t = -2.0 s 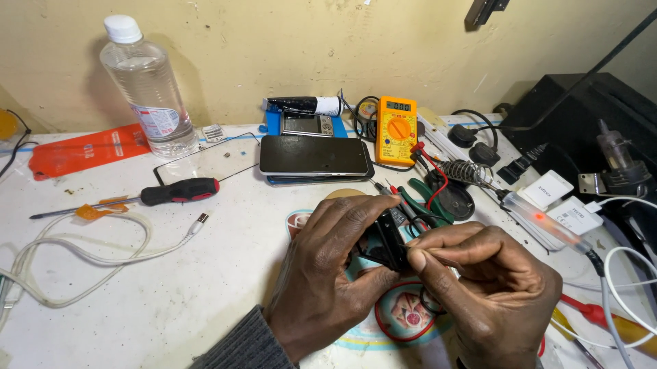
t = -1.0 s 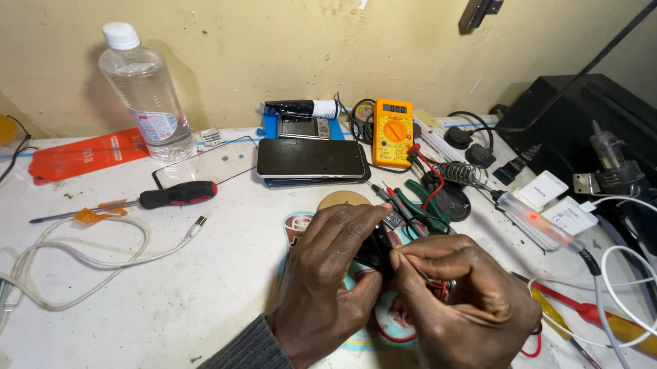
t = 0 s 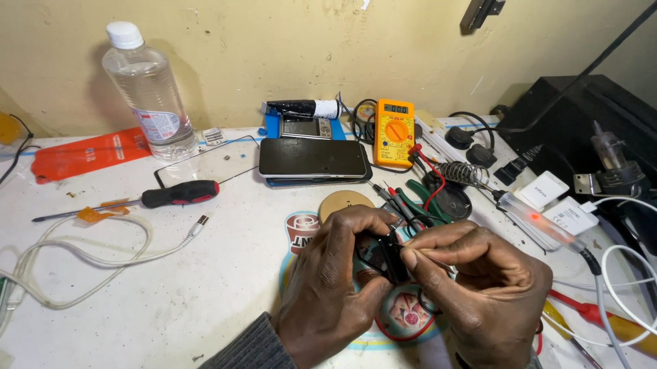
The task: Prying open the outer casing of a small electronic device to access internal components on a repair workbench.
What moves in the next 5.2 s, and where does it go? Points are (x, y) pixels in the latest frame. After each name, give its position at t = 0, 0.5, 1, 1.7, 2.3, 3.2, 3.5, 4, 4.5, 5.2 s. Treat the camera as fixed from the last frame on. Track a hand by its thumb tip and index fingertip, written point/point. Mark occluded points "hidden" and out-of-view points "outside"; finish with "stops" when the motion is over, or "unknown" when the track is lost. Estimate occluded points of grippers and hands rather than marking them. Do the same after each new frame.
small black electronic device: (381, 255) (379, 261) (386, 266) (371, 245) (375, 252) (366, 239) (369, 237) (361, 224) (359, 226) (371, 238)
thin metal pry blade: (403, 247) (400, 250) (412, 252) (400, 252) (405, 256) (394, 256) (398, 250) (403, 242) (398, 245) (396, 265)
left hand: (378, 281)/(383, 235) (373, 284)/(386, 235) (410, 301)/(402, 242) (379, 271)/(379, 219) (401, 281)/(389, 222) (374, 264)/(374, 213) (364, 254)/(369, 216) (394, 247)/(360, 195) (395, 248)/(361, 197) (401, 272)/(383, 219)
right hand: (410, 254)/(435, 270) (401, 258)/(421, 270) (414, 262)/(435, 266) (396, 257)/(419, 276) (401, 260)/(425, 269) (394, 256)/(407, 271) (397, 251)/(412, 264) (405, 250)/(423, 261) (396, 252)/(420, 270) (392, 275)/(415, 280)

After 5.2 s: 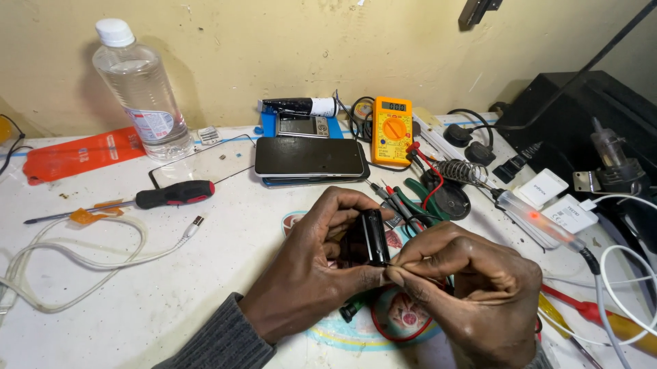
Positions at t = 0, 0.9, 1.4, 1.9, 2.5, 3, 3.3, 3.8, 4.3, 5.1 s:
small black electronic device: (368, 239) (361, 234) (352, 224) (347, 218) (350, 221) (362, 237) (363, 231) (366, 231) (358, 227) (351, 230)
thin metal pry blade: (393, 265) (426, 230) (404, 238) (392, 250) (388, 256) (383, 283) (390, 269) (434, 227) (401, 235) (385, 248)
left hand: (398, 273)/(380, 219) (389, 244)/(366, 185) (357, 211)/(342, 188) (357, 209)/(339, 185) (365, 221)/(347, 190) (388, 241)/(382, 199) (382, 264)/(378, 185) (388, 258)/(371, 175) (384, 255)/(361, 180) (380, 259)/(354, 202)
right hand: (389, 276)/(413, 280) (410, 235)/(417, 207) (399, 239)/(414, 237) (387, 258)/(414, 264) (385, 260)/(404, 277) (383, 297)/(411, 303) (389, 276)/(411, 285) (422, 228)/(418, 216) (404, 238)/(413, 227) (382, 250)/(395, 267)

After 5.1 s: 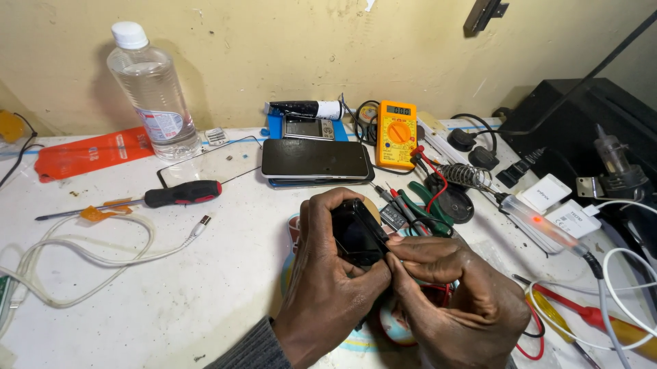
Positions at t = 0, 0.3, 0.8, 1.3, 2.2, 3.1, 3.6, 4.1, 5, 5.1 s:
small black electronic device: (358, 234) (358, 234) (369, 250) (365, 245) (361, 246) (372, 245) (360, 232) (358, 240) (365, 235) (365, 235)
thin metal pry blade: (392, 251) (392, 253) (396, 269) (400, 260) (382, 258) (402, 254) (398, 257) (388, 272) (409, 251) (409, 251)
left hand: (386, 262)/(361, 205) (386, 261)/(366, 208) (392, 293)/(393, 219) (390, 277)/(379, 218) (377, 271)/(369, 217) (392, 288)/(396, 198) (371, 220)/(370, 182) (378, 241)/(377, 192) (373, 222)/(362, 207) (375, 224)/(363, 210)
right hand: (389, 254)/(402, 271) (384, 259)/(400, 271) (400, 282)/(421, 286) (404, 266)/(432, 278) (385, 254)/(389, 285) (401, 260)/(428, 270) (398, 260)/(421, 270) (391, 286)/(422, 290) (408, 256)/(435, 268) (409, 257)/(437, 269)

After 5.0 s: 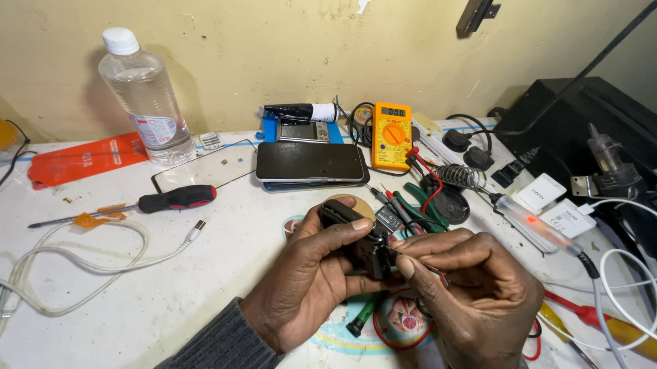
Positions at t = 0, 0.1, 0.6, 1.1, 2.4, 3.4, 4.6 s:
small black electronic device: (358, 238) (358, 238) (356, 240) (357, 251) (363, 242) (374, 256) (343, 231)
thin metal pry blade: (401, 253) (401, 253) (403, 261) (398, 273) (391, 254) (419, 247) (379, 256)
left hand: (366, 225)/(355, 210) (368, 227)/(356, 213) (367, 232)/(358, 205) (372, 240)/(363, 219) (367, 230)/(366, 211) (392, 272)/(370, 225) (353, 237)/(335, 188)
right hand: (401, 259)/(427, 271) (401, 260)/(430, 271) (401, 272)/(428, 269) (399, 283)/(429, 281) (396, 262)/(417, 261) (402, 253)/(422, 250) (378, 265)/(398, 266)

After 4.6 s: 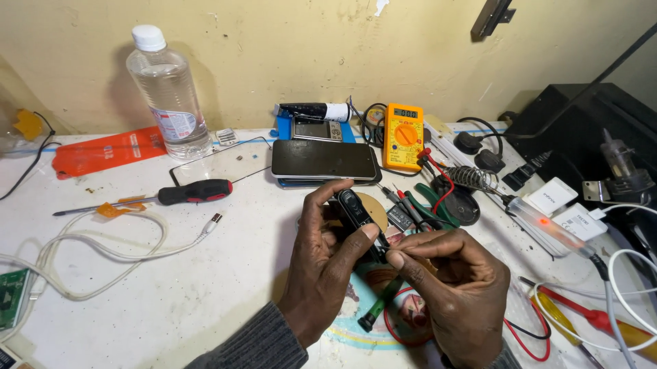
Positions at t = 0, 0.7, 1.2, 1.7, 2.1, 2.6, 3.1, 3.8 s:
small black electronic device: (358, 223) (364, 231) (364, 226) (378, 246) (380, 251) (375, 255) (378, 252) (387, 242)
thin metal pry blade: (393, 249) (401, 254) (399, 255) (422, 244) (418, 244) (410, 248) (419, 249) (424, 255)
left hand: (369, 229)/(351, 182) (379, 241)/(364, 192) (384, 239)/(359, 183) (397, 267)/(364, 205) (398, 274)/(366, 210) (396, 276)/(364, 217) (397, 270)/(364, 214) (397, 264)/(377, 203)
right hand: (392, 258)/(412, 259) (395, 261)/(414, 263) (400, 261)/(424, 266) (425, 251)/(450, 258) (422, 253)/(449, 262) (410, 251)/(429, 275) (423, 252)/(448, 271) (433, 262)/(459, 272)

